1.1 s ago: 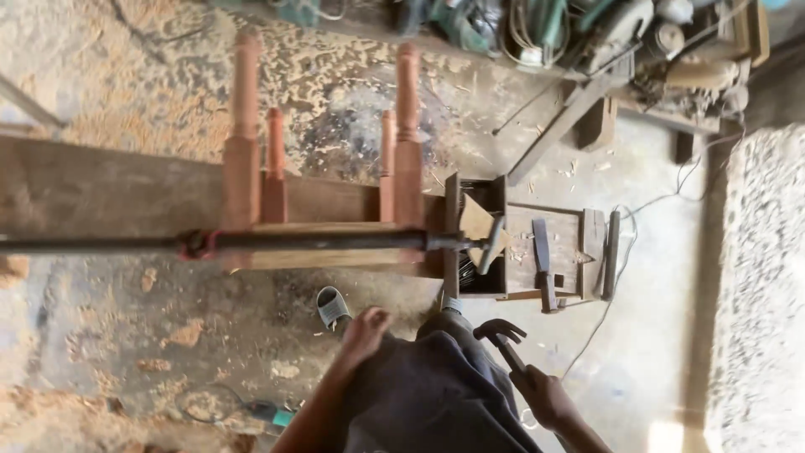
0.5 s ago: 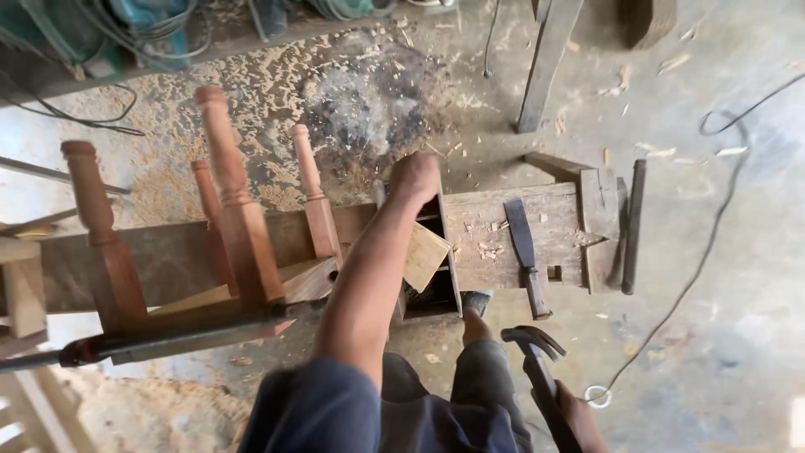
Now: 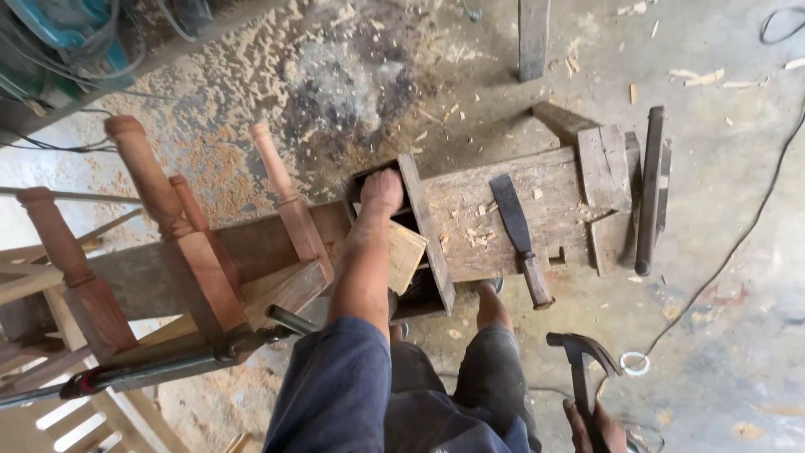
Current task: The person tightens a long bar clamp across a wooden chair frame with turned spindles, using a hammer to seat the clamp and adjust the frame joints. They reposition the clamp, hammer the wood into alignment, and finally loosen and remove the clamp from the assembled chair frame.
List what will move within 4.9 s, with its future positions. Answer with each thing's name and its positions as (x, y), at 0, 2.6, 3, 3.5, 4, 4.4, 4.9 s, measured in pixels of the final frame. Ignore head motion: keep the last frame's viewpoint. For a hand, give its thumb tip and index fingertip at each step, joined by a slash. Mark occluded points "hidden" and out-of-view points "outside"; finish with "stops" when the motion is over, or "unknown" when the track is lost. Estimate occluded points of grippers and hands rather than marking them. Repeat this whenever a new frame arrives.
claw hammer: (580, 377) (509, 365) (331, 443) outside outside outside outside
left hand: (391, 185)/(391, 187) (325, 386)/(330, 379) (139, 400)/(141, 393) (185, 391)/(185, 387) (177, 392)/(179, 383) (172, 400)/(175, 388) (175, 399)/(175, 391)
right hand: (566, 403)/(578, 404) (492, 391)/(504, 395) outside outside outside outside outside

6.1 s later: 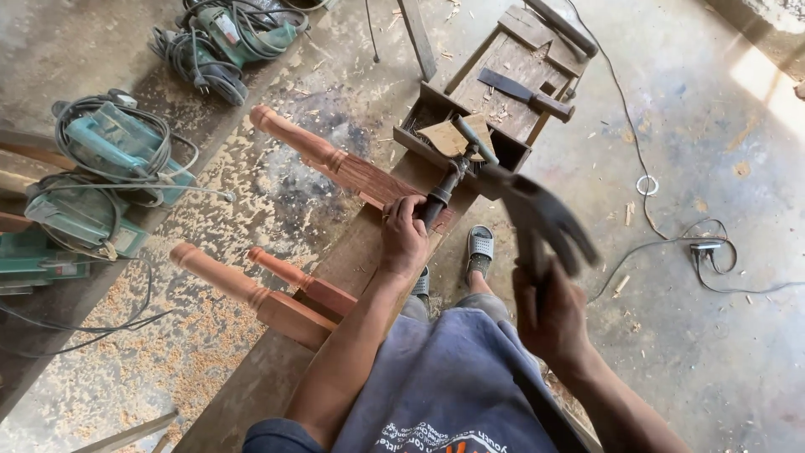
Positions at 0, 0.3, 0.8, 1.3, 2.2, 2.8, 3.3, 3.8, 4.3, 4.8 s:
claw hammer: (533, 239) (480, 233) (483, 226) (508, 246) (511, 264) (499, 260) (497, 261) (522, 263) (521, 261) (478, 257)
left hand: (415, 218)/(421, 200) (413, 217)/(420, 198) (433, 224)/(434, 206) (446, 218)/(440, 215) (453, 226)/(451, 225) (453, 224)/(447, 218) (452, 224)/(446, 218) (409, 209)/(414, 192) (413, 206)/(417, 192) (415, 200)/(417, 192)
right hand: (521, 273)/(528, 267) (491, 263)/(507, 262) (494, 260)/(505, 251) (509, 278)/(516, 278) (505, 292)/(512, 298) (489, 283)/(497, 286) (486, 284)/(495, 283) (508, 288)/(524, 257) (496, 281)/(501, 259) (475, 285)/(483, 286)

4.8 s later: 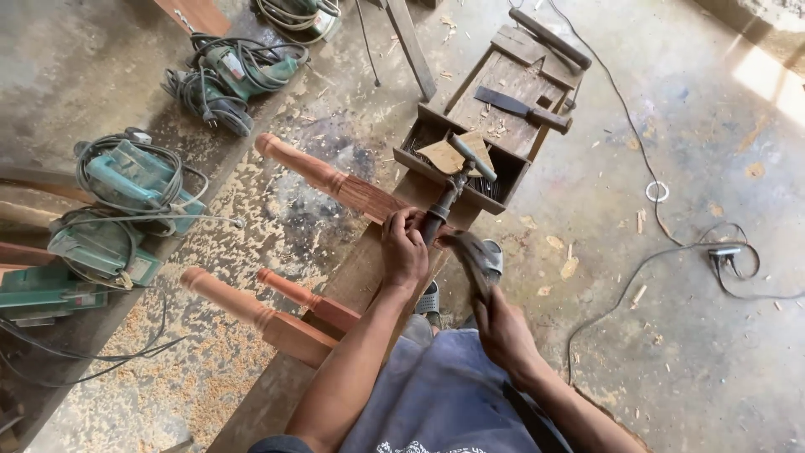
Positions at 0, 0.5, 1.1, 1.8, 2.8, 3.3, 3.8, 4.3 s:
claw hammer: (478, 273) (485, 263) (548, 205) (504, 115) (513, 129) stops
long metal bar clamp: hidden hidden hidden (350, 389) (339, 399) (334, 420) (341, 424) (335, 404)
left hand: (414, 220)/(415, 211) (410, 227)/(414, 210) (411, 228)/(414, 211) (411, 230)/(402, 221) (307, 443)/(323, 438) (320, 430)/(331, 423) (328, 434)/(338, 427) (318, 432)/(327, 423)
right hand: (478, 301)/(487, 302) (484, 293)/(491, 293) (546, 226)/(558, 226) (501, 123)/(507, 112) (453, 132)/(458, 152) (462, 171)/(483, 166) (466, 160)/(472, 147) (480, 126)/(475, 138)

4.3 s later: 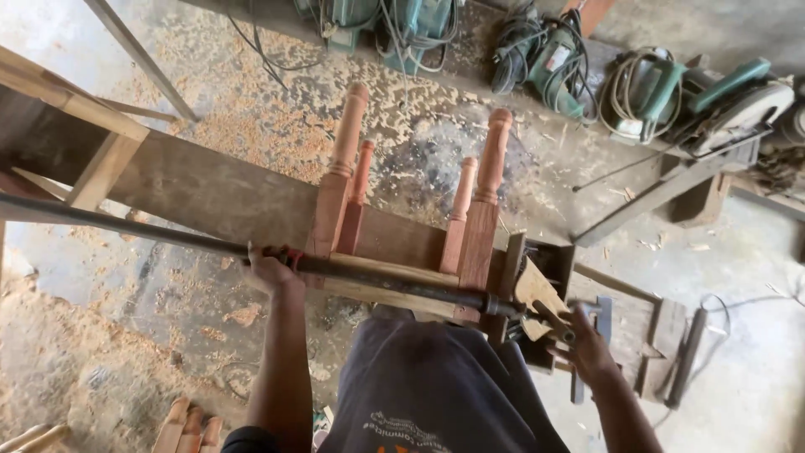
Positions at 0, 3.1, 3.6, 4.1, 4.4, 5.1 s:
claw hammer: (581, 346) (581, 346) (581, 346) (565, 331) (576, 338) (463, 371)
long metal bar clamp: (287, 258) (168, 116) (173, 124) (178, 132) stops
left hand: (249, 242)/(259, 247) (196, 106)/(142, 93) unknown
right hand: (574, 309)/(560, 307) (285, 351)/(296, 350) (510, 385)/(513, 383) (554, 341)/(574, 345) (565, 354)/(580, 362) (437, 388)/(443, 389)

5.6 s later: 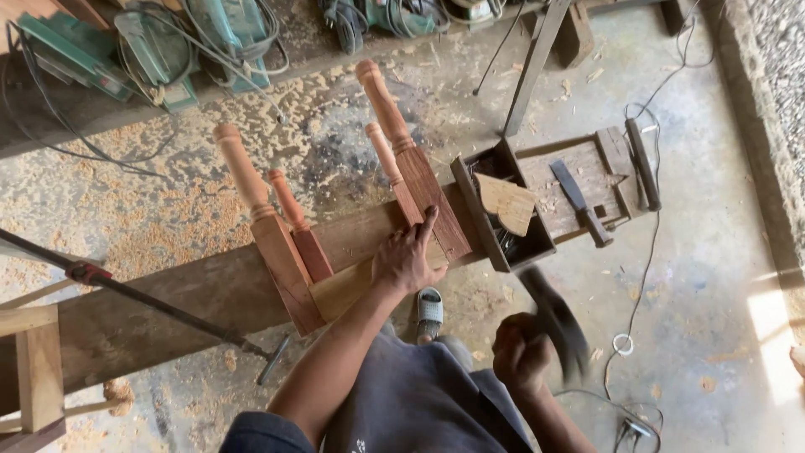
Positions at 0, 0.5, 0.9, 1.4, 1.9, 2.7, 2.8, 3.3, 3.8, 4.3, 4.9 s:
claw hammer: (543, 327) (512, 312) (476, 280) (483, 260) (476, 241) (618, 313) (647, 314) (691, 297) (675, 294) (625, 255) (511, 236)
small metal nail: hidden hidden hidden hidden hidden hidden hidden hidden hidden (462, 235) (433, 231)
left hand: (444, 271)/(431, 204) (443, 270)/(429, 202) (443, 269)/(428, 201) (445, 276)/(413, 202) (443, 273)/(410, 202) (536, 259)/(531, 254) (535, 254)/(532, 250) (526, 242)/(517, 252) (542, 245)/(538, 243) (464, 248)/(462, 232) (426, 242)/(426, 233)
right hand: (485, 306)/(493, 311) (494, 314)/(496, 318) (483, 300)/(490, 303) (486, 290)/(497, 289) (483, 270)/(496, 271) (612, 334)/(618, 343) (636, 334)/(643, 346) (684, 321)/(689, 336) (673, 318)/(665, 312) (624, 276)/(629, 279) (511, 253)/(516, 245)

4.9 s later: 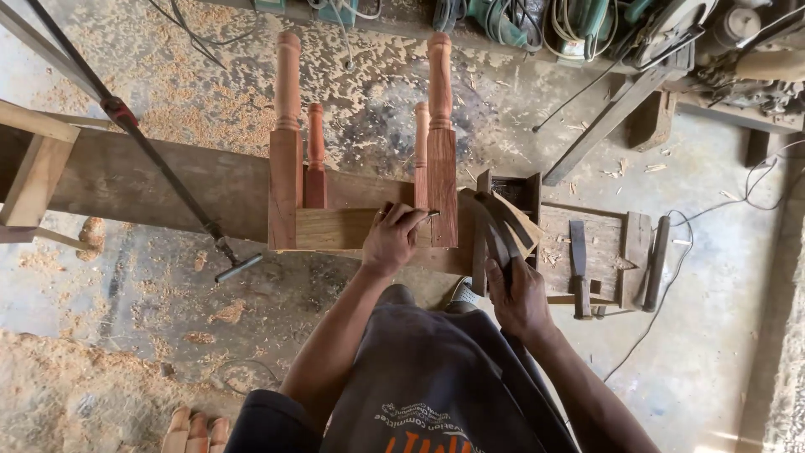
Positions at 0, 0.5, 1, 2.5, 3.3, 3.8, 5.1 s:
claw hammer: (498, 247) (506, 239) (517, 238) (498, 257) (511, 275) (511, 296) (507, 250)
small metal nail: (431, 214) (433, 212) (430, 221) (434, 235) (433, 236) (434, 236) (427, 225)
left hand: (420, 221)/(424, 213) (418, 222)/(426, 215) (417, 225)/(423, 216) (420, 240)/(425, 234) (419, 242)/(424, 237) (418, 242)/(425, 237) (414, 232)/(416, 228)
right hand: (490, 262)/(498, 258) (486, 256)/(500, 243) (510, 262)/(519, 268) (495, 279)/(500, 271) (500, 291)/(500, 274) (491, 300)/(497, 298) (498, 273)/(510, 272)

